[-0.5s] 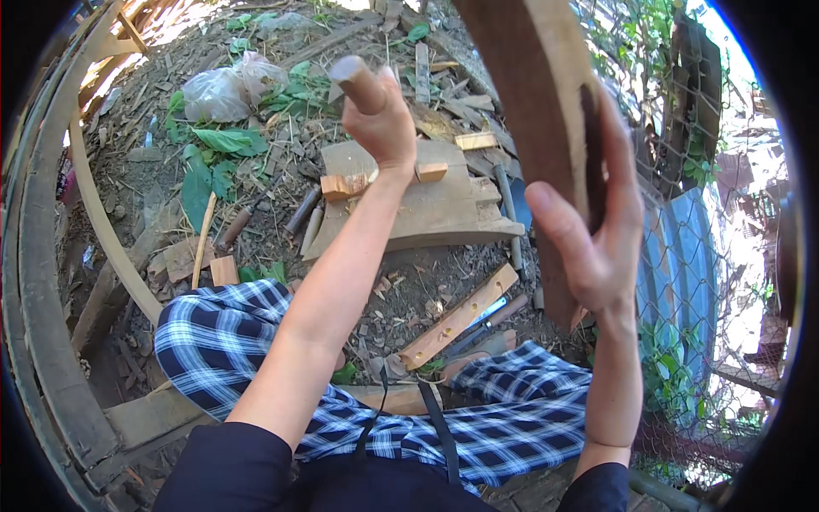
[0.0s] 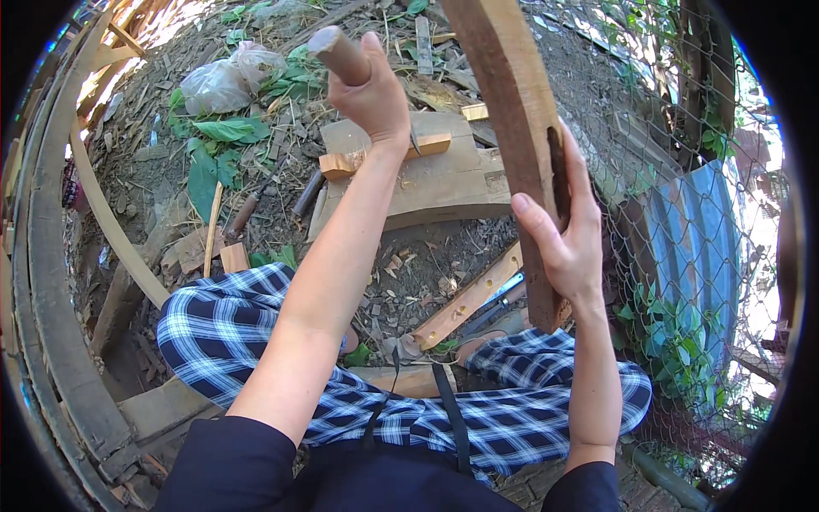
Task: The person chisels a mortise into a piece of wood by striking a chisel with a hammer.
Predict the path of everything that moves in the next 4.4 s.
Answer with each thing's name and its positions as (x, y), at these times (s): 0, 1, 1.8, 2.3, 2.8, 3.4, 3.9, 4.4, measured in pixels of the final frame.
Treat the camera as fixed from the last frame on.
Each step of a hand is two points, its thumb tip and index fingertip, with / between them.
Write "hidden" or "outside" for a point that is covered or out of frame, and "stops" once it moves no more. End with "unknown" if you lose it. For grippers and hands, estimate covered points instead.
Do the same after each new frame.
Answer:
wooden-handled chisel: (361, 77) (383, 74) (377, 84) (367, 84) (366, 76) (360, 73) (353, 85) (355, 103)
long curved wooden mallet with slot: (527, 134) (481, 78) (448, 75) (466, 74) (500, 68) (466, 188) (459, 188) (450, 198)
small notched wood piece: (365, 159) (365, 159) (365, 159) (365, 159) (365, 159) (401, 139) (395, 142) (392, 159)
left hand: (370, 36)/(377, 63) (394, 41)/(391, 49) (405, 46)/(396, 48) (388, 47)/(384, 58) (391, 50)/(385, 57) (362, 30)/(354, 54) (352, 39)/(351, 69) (363, 51)/(361, 73)
right hand: (519, 200)/(562, 120) (457, 108)/outside (489, 73)/outside (501, 105)/(486, 33) (490, 120)/(498, 21) (454, 221)/(489, 183) (448, 230)/(487, 184) (440, 239)/(478, 191)

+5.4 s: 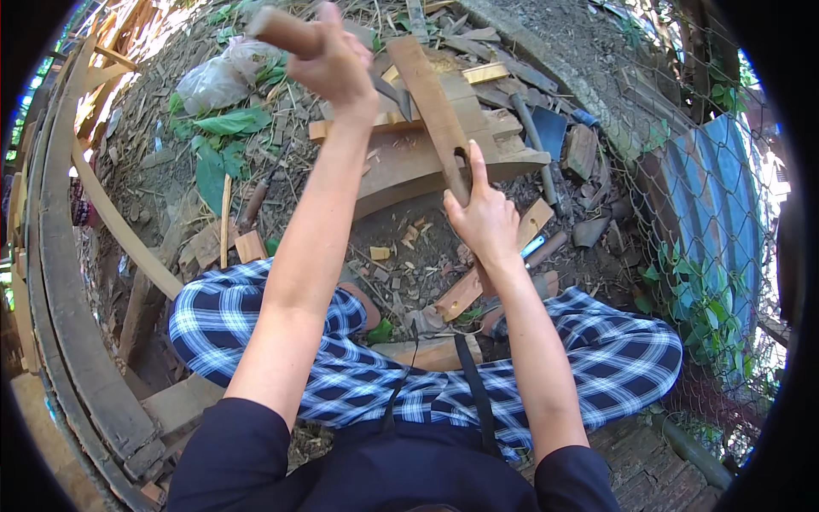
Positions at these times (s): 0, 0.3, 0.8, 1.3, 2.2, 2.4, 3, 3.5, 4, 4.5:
wooden-handled chisel: (331, 56) (280, 36) (393, 57) (401, 51) (413, 50) (408, 49) (440, 53) (496, 77) (486, 82) (474, 63)
long curved wooden mallet with slot: (450, 147) (456, 152) (495, 161) (494, 163) (494, 163) (494, 162) (496, 161) (589, 140) (623, 140) (720, 210)
small notched wood piece: (380, 120) (377, 121) (381, 116) (381, 116) (381, 116) (381, 116) (381, 116) (371, 113) (357, 112) (357, 112)
left hand: (318, 5)/(325, 32) outside/(259, 16) outside/(397, 19) outside/(414, 24) outside/(432, 7) outside/(425, 6) (482, 5)/(463, 11) (532, 71)/(522, 62) (527, 77)/(516, 65) (513, 57)/(499, 47)
right hand: (449, 197)/(481, 139) (446, 188)/(482, 140) (480, 188)/(514, 153) (479, 190)/(514, 155) (481, 190)/(515, 155) (481, 190)/(515, 155) (483, 188)/(515, 154) (574, 165)/(603, 133) (623, 197)/(646, 146) (675, 215)/(673, 164)

